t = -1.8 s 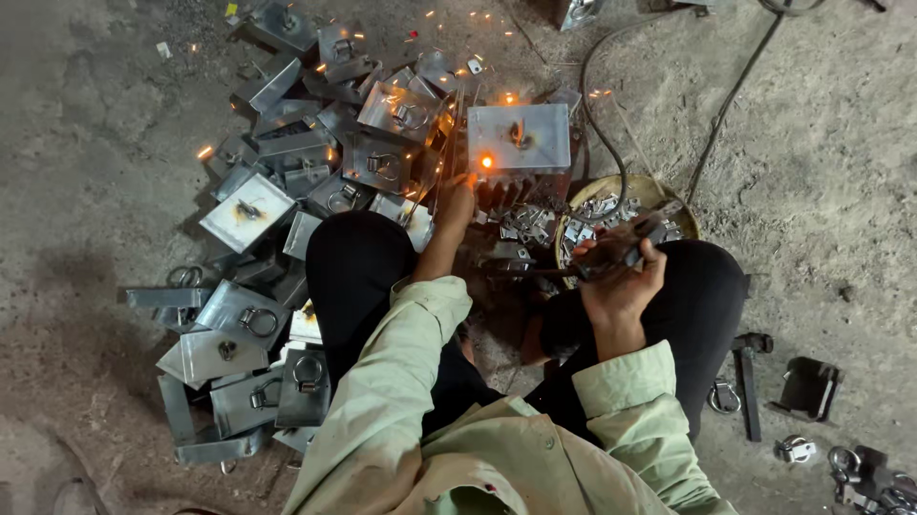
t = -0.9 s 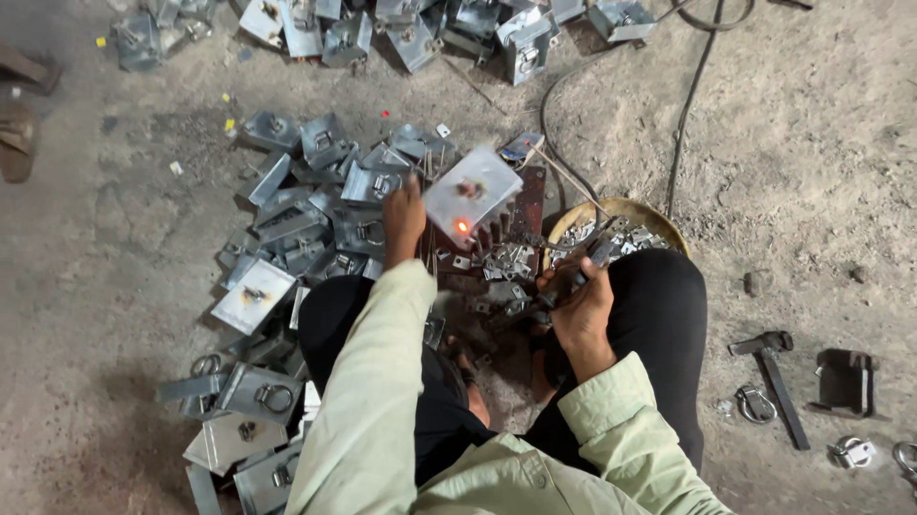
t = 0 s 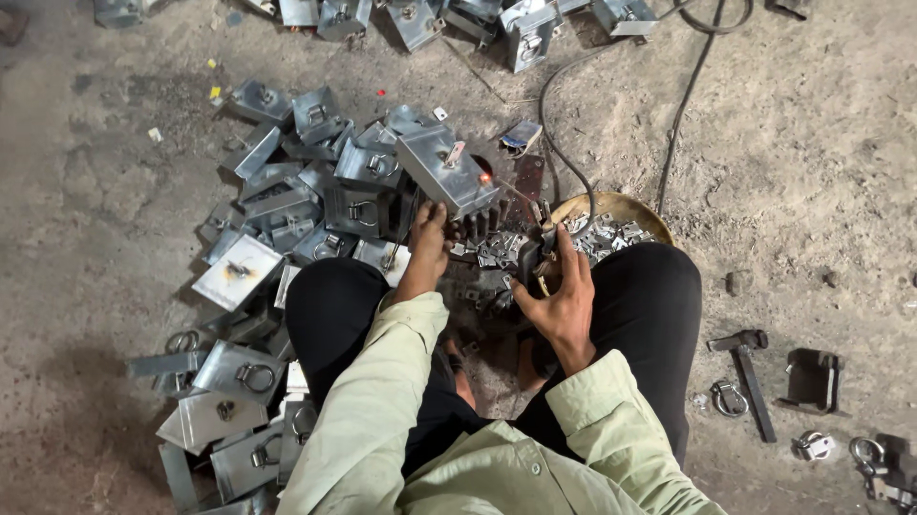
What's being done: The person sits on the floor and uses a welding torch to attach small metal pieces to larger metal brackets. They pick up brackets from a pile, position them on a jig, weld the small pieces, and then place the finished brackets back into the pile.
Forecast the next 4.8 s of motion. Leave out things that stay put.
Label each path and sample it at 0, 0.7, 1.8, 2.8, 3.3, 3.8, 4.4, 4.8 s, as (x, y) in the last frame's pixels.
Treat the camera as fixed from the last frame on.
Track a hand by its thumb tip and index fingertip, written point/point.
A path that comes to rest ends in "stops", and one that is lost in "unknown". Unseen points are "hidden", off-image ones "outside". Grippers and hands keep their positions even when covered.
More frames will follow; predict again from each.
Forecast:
welding electrode holder: (542, 255) (532, 263) (539, 261) (607, 226) (602, 226) (599, 232) (596, 240) (584, 240)
metal box bracket with scorched center: (447, 169) (436, 165) (453, 169) (486, 163) stops
small metal tab: hidden hidden hidden hidden hidden (476, 240) (451, 213) (449, 203)
left hand: (442, 205)/(443, 201) (446, 208)/(447, 204) (444, 207)/(449, 199) (469, 233)/(464, 239) (476, 248)/(468, 251) (481, 238)/(480, 236) (462, 214)/(454, 211) (448, 205)/(443, 206)
right hand: (518, 284)/(566, 224) (509, 283)/(542, 225) (515, 275)/(555, 218) (573, 241)/(632, 213) (569, 245)/(621, 213) (569, 247)/(619, 217) (564, 262)/(612, 229) (556, 267)/(602, 229)

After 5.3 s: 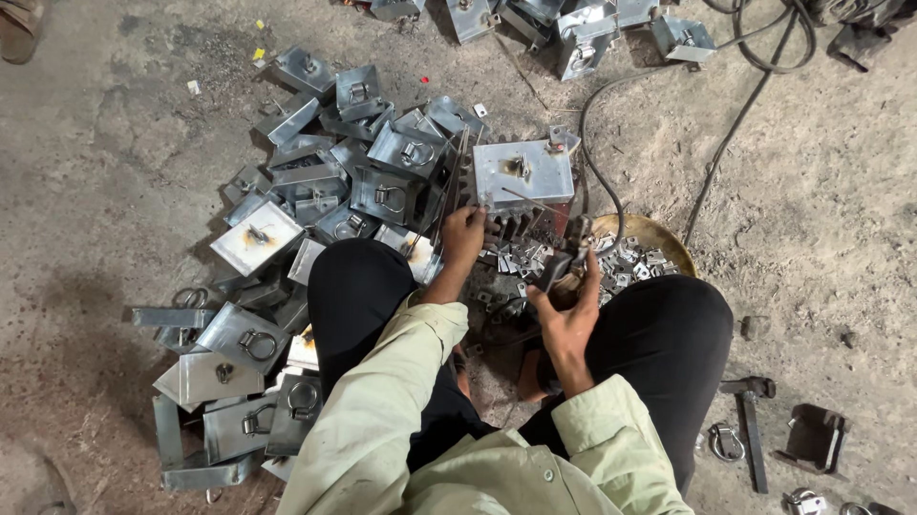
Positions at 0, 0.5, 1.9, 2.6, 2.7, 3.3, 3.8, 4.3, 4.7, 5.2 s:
welding electrode holder: (563, 260) (550, 270) (557, 272) (561, 270) (587, 270) (578, 263) (547, 277) (544, 274) (545, 273) (556, 265)
left hand: (484, 209)/(489, 217) (485, 208)/(485, 214) (483, 216)/(483, 216) (484, 212)/(483, 214) (485, 211)/(486, 215) (488, 209)/(488, 216) (421, 176)/(439, 192) (399, 170)/(418, 181) stops
right hand: (532, 290)/(593, 250) (521, 295)/(578, 248) (525, 293)/(580, 250) (532, 291)/(565, 262) (552, 285)/(608, 256) (545, 282)/(600, 256) (516, 296)/(568, 257) (514, 294)/(566, 254) (516, 295)/(568, 255) (529, 285)/(576, 248)

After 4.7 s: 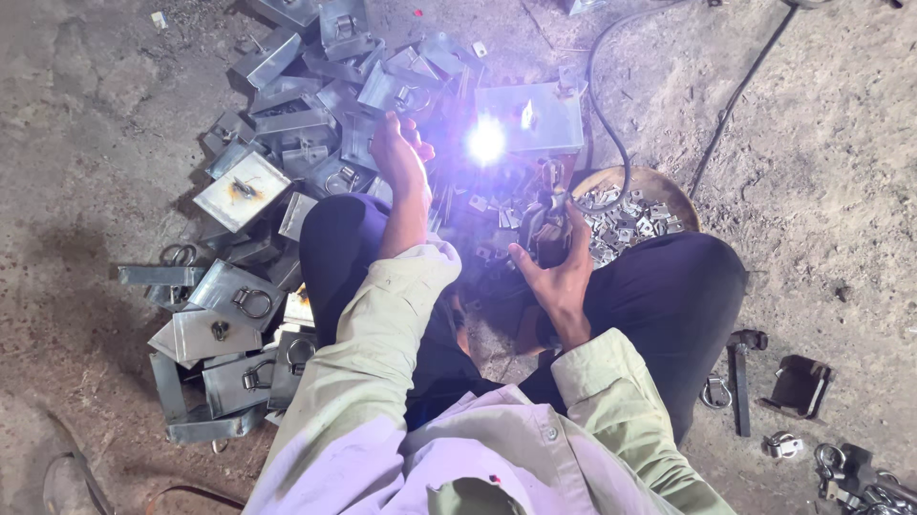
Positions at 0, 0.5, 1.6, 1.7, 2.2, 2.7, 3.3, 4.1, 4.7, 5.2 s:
welding electrode holder: (545, 226) (556, 217) (545, 224) (545, 223) (560, 215) (578, 207) (552, 224) stops
left hand: (387, 114)/(408, 126) (391, 117)/(411, 126) (394, 112)/(410, 118) (390, 113)/(408, 125) (383, 112)/(402, 126) (365, 102)/(374, 111) (399, 127)/(396, 131) (395, 129)/(385, 125) (404, 130)/(401, 131) (402, 129)/(400, 133)
right hand: (514, 249)/(569, 206) (528, 239)/(578, 198) (518, 239)/(564, 187) (517, 237)/(570, 188) (530, 238)/(590, 196) (547, 236)/(608, 199) (527, 246)/(576, 204) stops

